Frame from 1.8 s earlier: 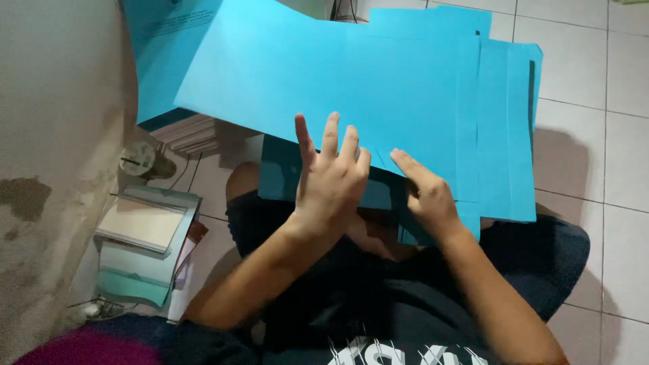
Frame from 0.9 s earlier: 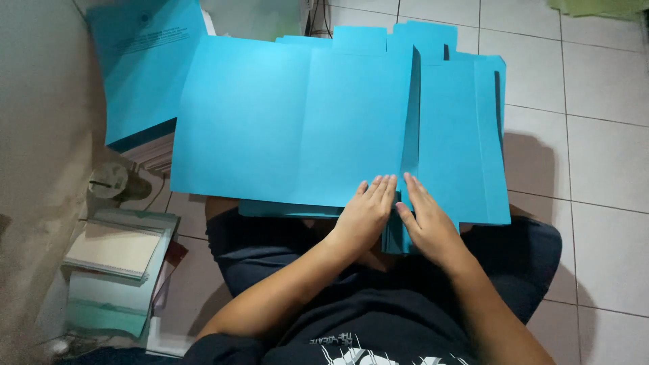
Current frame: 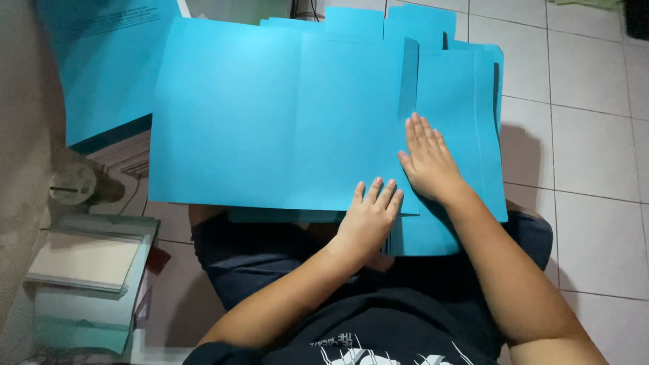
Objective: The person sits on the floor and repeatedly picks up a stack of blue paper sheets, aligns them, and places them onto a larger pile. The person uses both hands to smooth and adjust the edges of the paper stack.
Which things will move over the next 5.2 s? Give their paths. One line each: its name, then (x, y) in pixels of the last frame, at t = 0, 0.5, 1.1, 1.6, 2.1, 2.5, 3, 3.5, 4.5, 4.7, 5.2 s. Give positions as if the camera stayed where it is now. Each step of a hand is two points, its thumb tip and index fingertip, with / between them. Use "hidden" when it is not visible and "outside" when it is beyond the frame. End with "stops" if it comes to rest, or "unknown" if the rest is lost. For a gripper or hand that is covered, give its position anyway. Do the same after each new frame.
blue paper folder: (294, 120) (292, 120) (293, 118) (294, 120) (318, 142) (443, 210) (369, 130) (371, 140) (365, 138) (368, 137) (373, 138)
left hand: (386, 220)/(406, 191) (383, 229)/(399, 189) (383, 217)/(401, 190) (383, 218)/(400, 188) (402, 202)/(419, 196) (400, 320)/(407, 313) (280, 110)/(272, 98) (386, 173)/(371, 132) (340, 120)/(318, 92) (346, 122)/(320, 91) (339, 122)/(327, 92)
right hand: (400, 154)/(408, 123) (397, 85)/(408, 53) (402, 161)/(407, 129) (398, 77)/(409, 47) (491, 159)/(477, 142) (521, 202)/(511, 190) (449, 128)/(463, 101) (396, 145)/(394, 117) (427, 135)/(437, 106) (433, 155)/(443, 123) (337, 114)/(331, 87)

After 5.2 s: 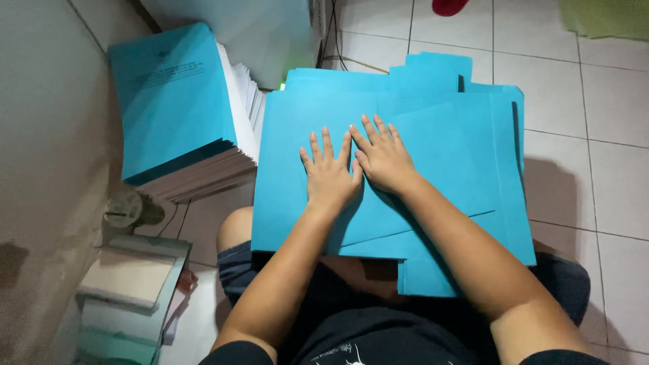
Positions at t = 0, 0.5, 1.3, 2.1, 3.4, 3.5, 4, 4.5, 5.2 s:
blue paper folder: (390, 177) (396, 179) (392, 177) (394, 199) (150, 97) (152, 91) (163, 105) (153, 105) (179, 111)
left hand: (358, 163)/(347, 135) (360, 199)/(337, 170) (354, 156)/(338, 130) (358, 192)/(329, 162) (124, 151)/(97, 130) (123, 146)/(98, 127) (154, 167)/(121, 147) (154, 165)/(120, 149) (405, 226)/(413, 214)
right hand: (357, 154)/(352, 129) (377, 143)/(394, 117) (392, 133)/(397, 104) (452, 205)/(489, 175) (208, 100)/(205, 58) (203, 89)/(204, 53) (215, 111)/(230, 82) (199, 143)/(217, 104) (434, 232)/(434, 207)

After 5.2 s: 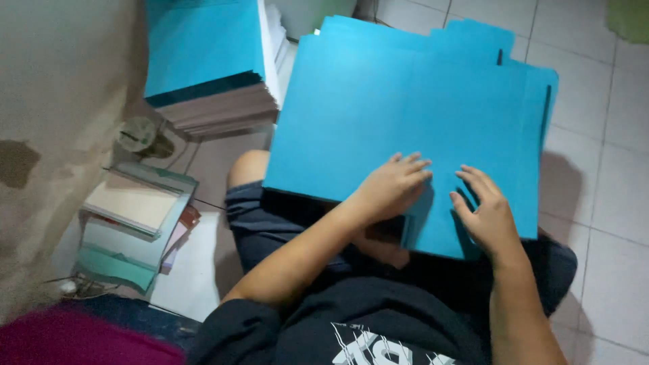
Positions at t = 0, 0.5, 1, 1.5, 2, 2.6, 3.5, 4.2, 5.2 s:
blue paper folder: (401, 127) (422, 128) (418, 131) (415, 135) (416, 134) (412, 134) (415, 130) (413, 132) (422, 128)
left hand: (422, 187)/(433, 176) (414, 237)/(433, 176) (414, 240)/(430, 178) (424, 226)/(429, 177) (418, 233)/(429, 177) (425, 221)/(431, 172) (425, 214)/(429, 171) (437, 234)/(442, 197) (438, 212)/(451, 201)
right hand: (451, 195)/(455, 172) (442, 263)/(457, 193) (446, 265)/(452, 204) (457, 231)/(450, 214) (471, 235)/(468, 236) (461, 200)/(458, 192) (451, 230)/(454, 201) (437, 202)/(463, 175) (592, 223)/(593, 204)

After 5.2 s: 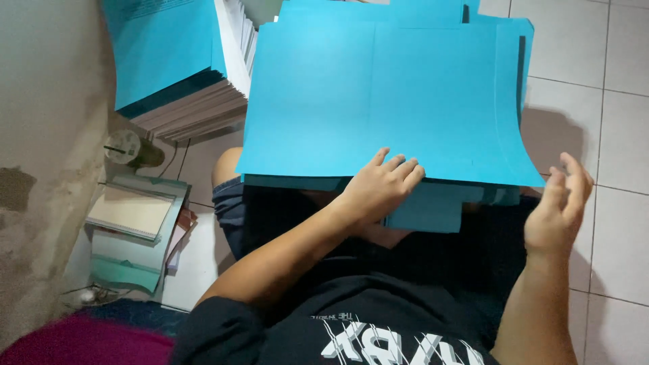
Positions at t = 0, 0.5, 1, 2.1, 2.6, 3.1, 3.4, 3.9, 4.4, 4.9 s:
blue paper folder: (373, 101) (351, 103) (348, 101) (349, 103) (345, 99) (346, 93) (395, 115) (392, 89) (374, 107) (383, 106)
left hand: (406, 184)/(416, 171) (399, 238)/(398, 179) (402, 225)/(444, 179) (423, 195)/(439, 174) (422, 192)/(442, 177) (427, 182)/(453, 158) (401, 228)/(417, 212) (284, 72)/(277, 52) (378, 145)/(361, 95) (348, 95)/(336, 68)
right hand: (562, 176)/(564, 156) (490, 186)/(527, 152) (448, 162)/(455, 129) (444, 73)/(460, 43) (443, 91)/(460, 63) (508, 27)/(514, 17) (550, 117)/(559, 131) (477, 98)/(507, 64) (438, 113)/(445, 85) (375, 82)/(376, 52)

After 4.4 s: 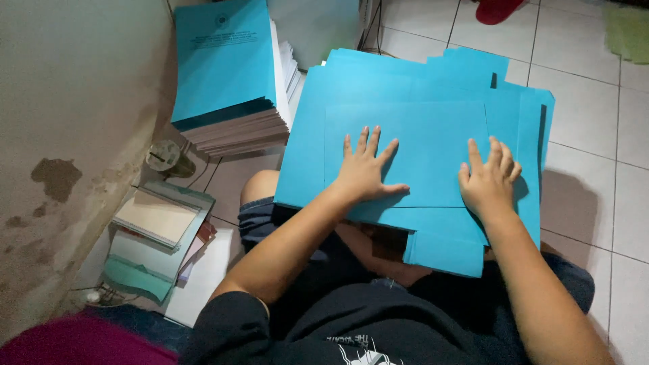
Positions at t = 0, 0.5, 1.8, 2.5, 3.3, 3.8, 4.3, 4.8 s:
blue paper folder: (406, 154) (413, 155) (408, 152) (412, 147) (417, 168) (370, 99) (218, 54) (216, 67)
left hand: (408, 190)/(396, 142) (384, 141)/(374, 116) (372, 172)/(355, 141) (380, 132)/(370, 107) (402, 254)/(398, 195) (284, 179)/(302, 169) (175, 81)/(144, 60) (190, 115)/(171, 102)
right hand: (464, 168)/(472, 143) (408, 132)/(411, 107) (455, 190)/(483, 164) (444, 133)/(470, 111) (504, 167)/(509, 154) (410, 167)/(452, 138) (269, 69)/(273, 27) (268, 83)/(278, 61)

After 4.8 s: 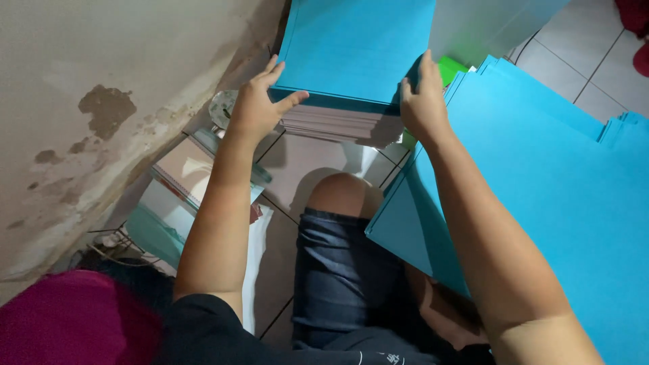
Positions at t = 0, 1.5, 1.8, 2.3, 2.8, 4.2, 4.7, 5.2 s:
blue paper folder: (355, 35) (502, 144) stops
blue paper folder: (553, 208) (553, 208) (540, 228) (540, 232) (538, 232) (530, 218) stops
left hand: (306, 94)/(281, 61) (507, 352)/(563, 312) (498, 348)/(558, 304) (508, 359)/(553, 306) (507, 356)/(551, 310) (527, 319)/(550, 311) (521, 342)/(546, 306) (527, 321)/(547, 311)
right hand: (404, 77)/(428, 51) outside/(579, 345) outside/(566, 339) outside/(564, 346) outside/(563, 346) (577, 326)/(616, 312) (562, 311)/(612, 301) (543, 341)/(559, 311)

